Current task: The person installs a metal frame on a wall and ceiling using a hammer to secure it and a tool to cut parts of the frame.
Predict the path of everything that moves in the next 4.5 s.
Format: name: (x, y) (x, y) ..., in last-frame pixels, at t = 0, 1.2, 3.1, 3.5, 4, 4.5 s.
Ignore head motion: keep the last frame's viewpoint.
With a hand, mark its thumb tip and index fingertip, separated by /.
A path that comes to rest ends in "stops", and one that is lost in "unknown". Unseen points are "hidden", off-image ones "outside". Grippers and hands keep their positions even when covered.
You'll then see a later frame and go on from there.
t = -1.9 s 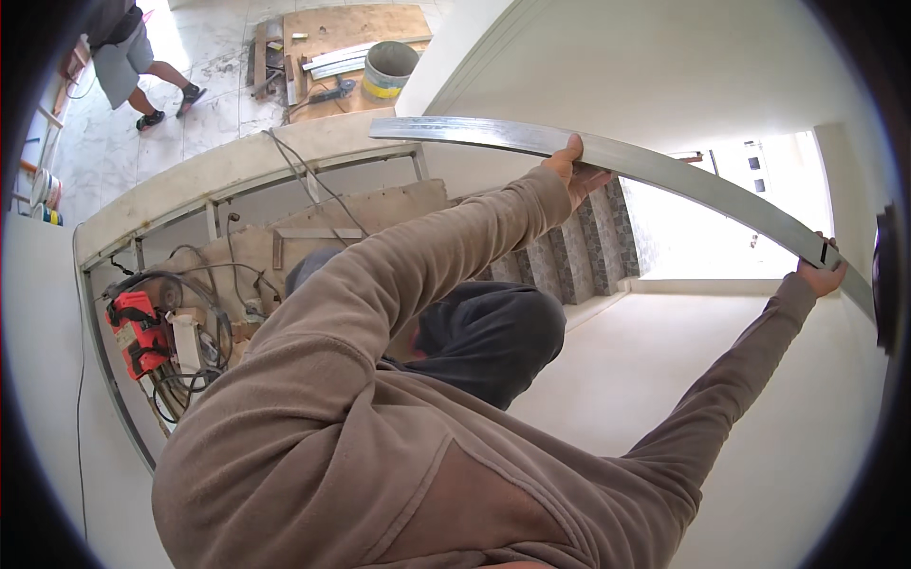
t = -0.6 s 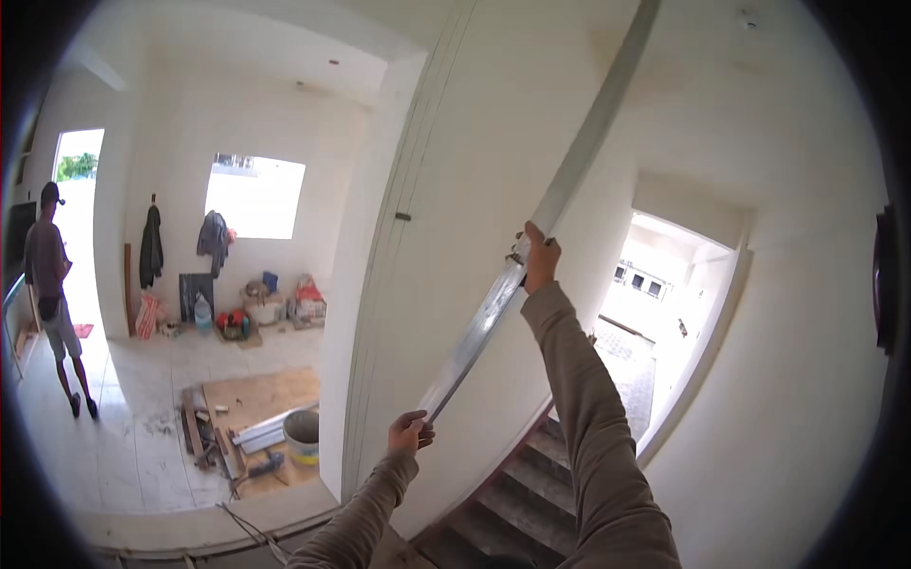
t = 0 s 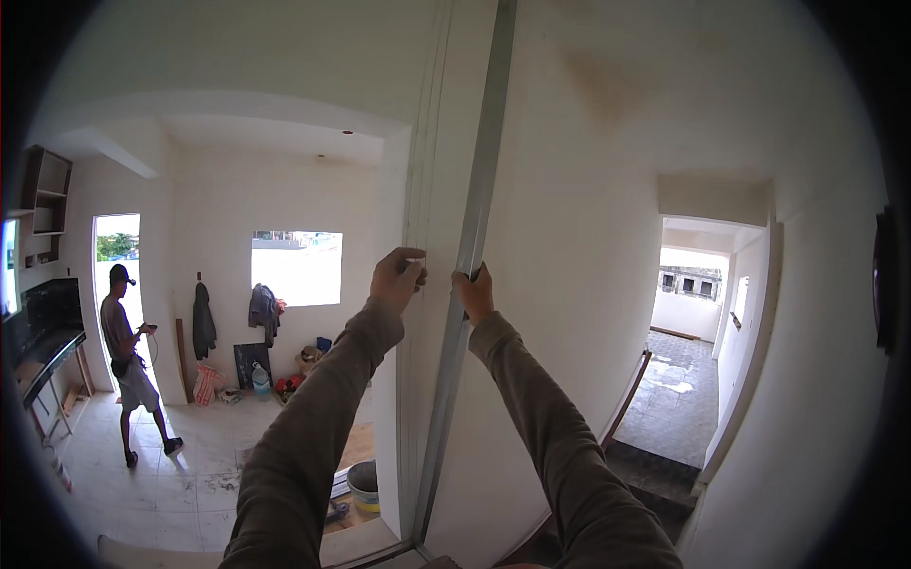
long silver metal frame bar: (468, 263) (425, 277) (409, 379) (415, 312) (415, 287) (414, 266)
left hand: (418, 261)/(423, 253) (439, 241)/(423, 198) unknown
right hand: (455, 269)/(462, 265) (413, 311)/(427, 299) (406, 450)/(416, 441) (404, 448)/(415, 441) (403, 447)/(413, 438) (401, 450)/(409, 437)

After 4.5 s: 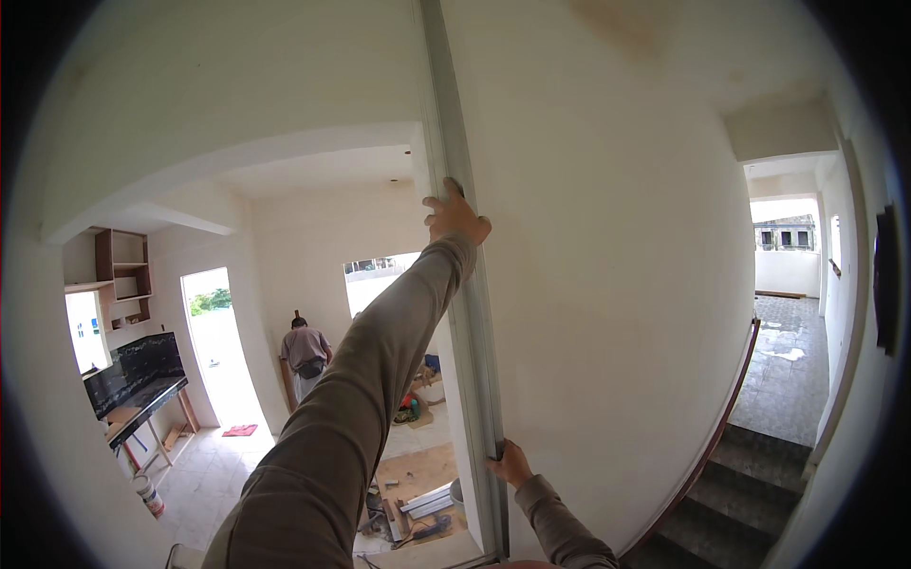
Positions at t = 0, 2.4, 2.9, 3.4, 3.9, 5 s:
long silver metal frame bar: (471, 263) hidden hidden (538, 378) (545, 383) (533, 360)
cream power strip with cord: outside outside outside outside outside (296, 511)

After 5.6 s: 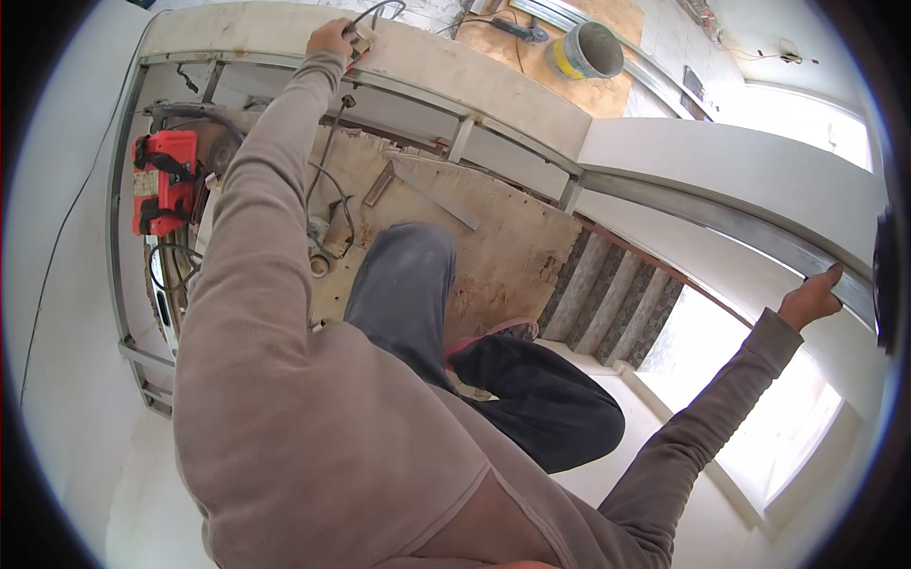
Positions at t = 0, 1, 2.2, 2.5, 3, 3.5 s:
long silver metal frame bar: (804, 260) (793, 242) (787, 242) stops
cream power strip with cord: (356, 44) (349, 55) (349, 55) (349, 55) (381, 51) (384, 56)
black power plug with cable: (349, 101) hidden (324, 68) (324, 65) (326, 56) (329, 58)
left hand: (352, 31)/(349, 26) (334, 108)/(326, 107) (316, 70)/(303, 70) (315, 68)/(301, 63) (328, 55)/(317, 51) (335, 56)/(328, 48)
right hand: (833, 258)/(823, 271) (829, 250)/(820, 260) (830, 250)/(830, 250) (832, 250)/(837, 256) stops

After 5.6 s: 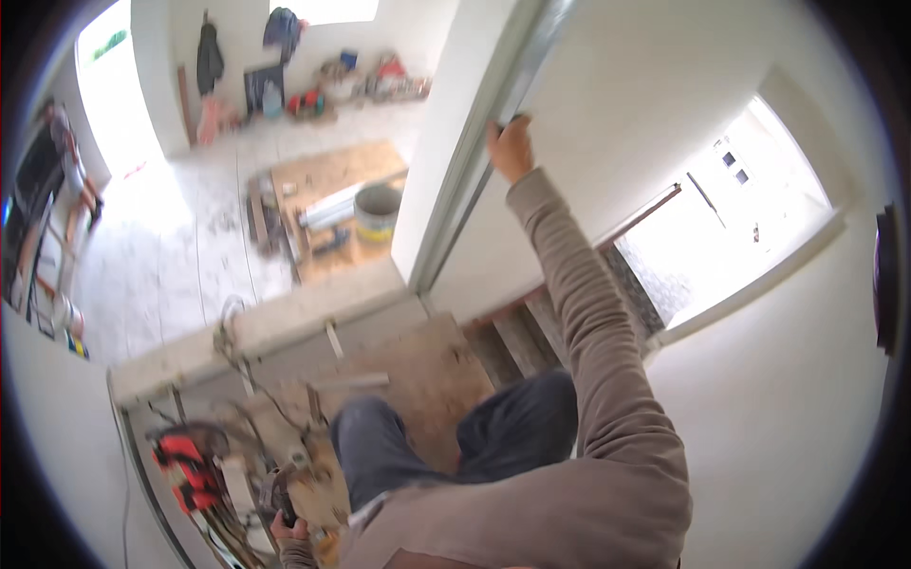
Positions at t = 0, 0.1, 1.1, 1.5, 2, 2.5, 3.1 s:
long silver metal frame bar: (515, 88) (499, 85) (553, 3) (538, 10) (529, 10) stops
claw hammer with black handle: (283, 502) (269, 494) (576, 52) (564, 116) (554, 146) (607, 29) (611, 15)
left hand: (297, 529)/(291, 524) (292, 499)/(287, 491) (584, 70)/(569, 44) (552, 68)/(548, 50) (503, 68)/(507, 61) (505, 67)/(512, 64) (521, 59)/(528, 49)
right hand: (483, 112)/(504, 112) (487, 117)/(507, 117) (523, 92)/(529, 66) (533, 111)/(538, 115) (535, 160)/(533, 150) (603, 29)/(600, 38) (609, 13)/(613, 20)

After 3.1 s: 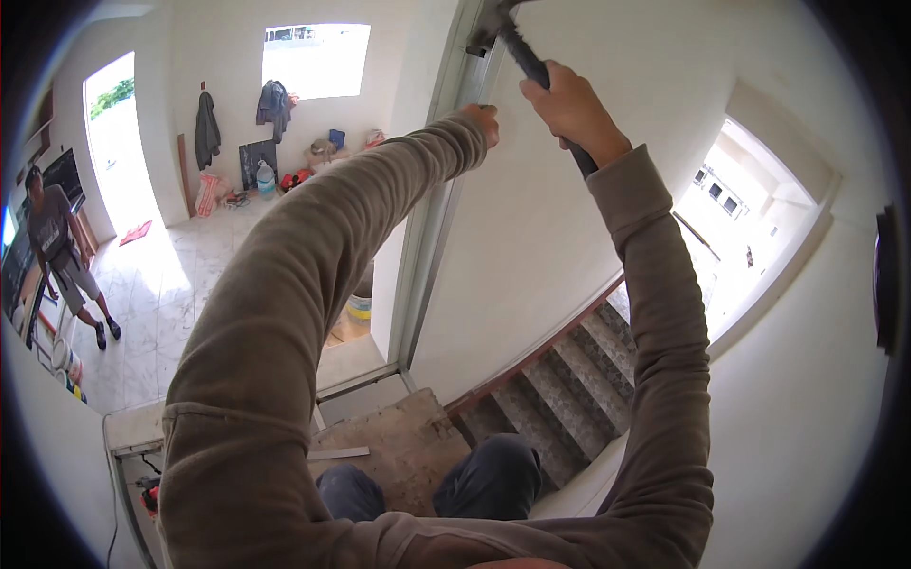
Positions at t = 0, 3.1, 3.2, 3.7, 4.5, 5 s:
long silver metal frame bar: (477, 78) (481, 26) (482, 24) outside outside outside
claw hammer with black handle: (538, 74) (449, 214) (485, 206) outside outside outside
left hand: (476, 135)/(484, 122) (490, 24)/outside (488, 31)/outside (489, 81)/(474, 35) (497, 92)/(482, 50) outside
right hand: (532, 72)/(544, 78) (440, 217)/(444, 212) (473, 195)/(471, 199) outside outside outside

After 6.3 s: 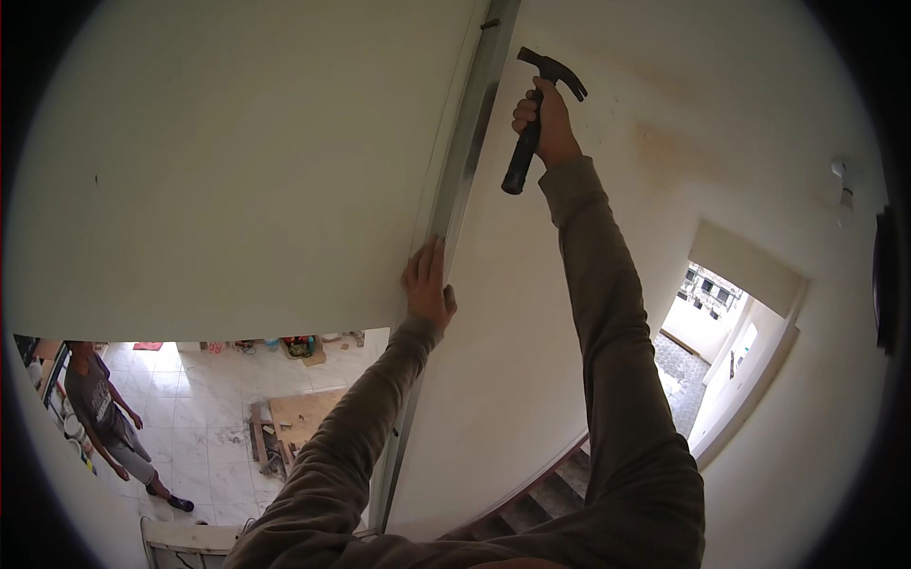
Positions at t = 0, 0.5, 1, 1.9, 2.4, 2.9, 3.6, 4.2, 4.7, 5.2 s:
long silver metal frame bar: (444, 228) (408, 222) (378, 224) (327, 229) (328, 256) (353, 446) (353, 434) (353, 433) (355, 413) (355, 413)
claw hammer with black handle: (534, 117) (509, 81) (439, 61) (398, 102) (414, 233) (425, 511) outside (401, 458) (383, 429) (387, 428)
left hand: (443, 285)/(437, 238) (411, 287)/(400, 233) unknown
right hand: (532, 75)/(533, 91) (502, 31)/(504, 48) (440, 12)/(442, 29) (396, 55)/(398, 73) (413, 147)/(415, 165) (409, 497)/(415, 505) outside (392, 450)/(396, 454) (374, 419)/(382, 424) (379, 420)/(385, 424)

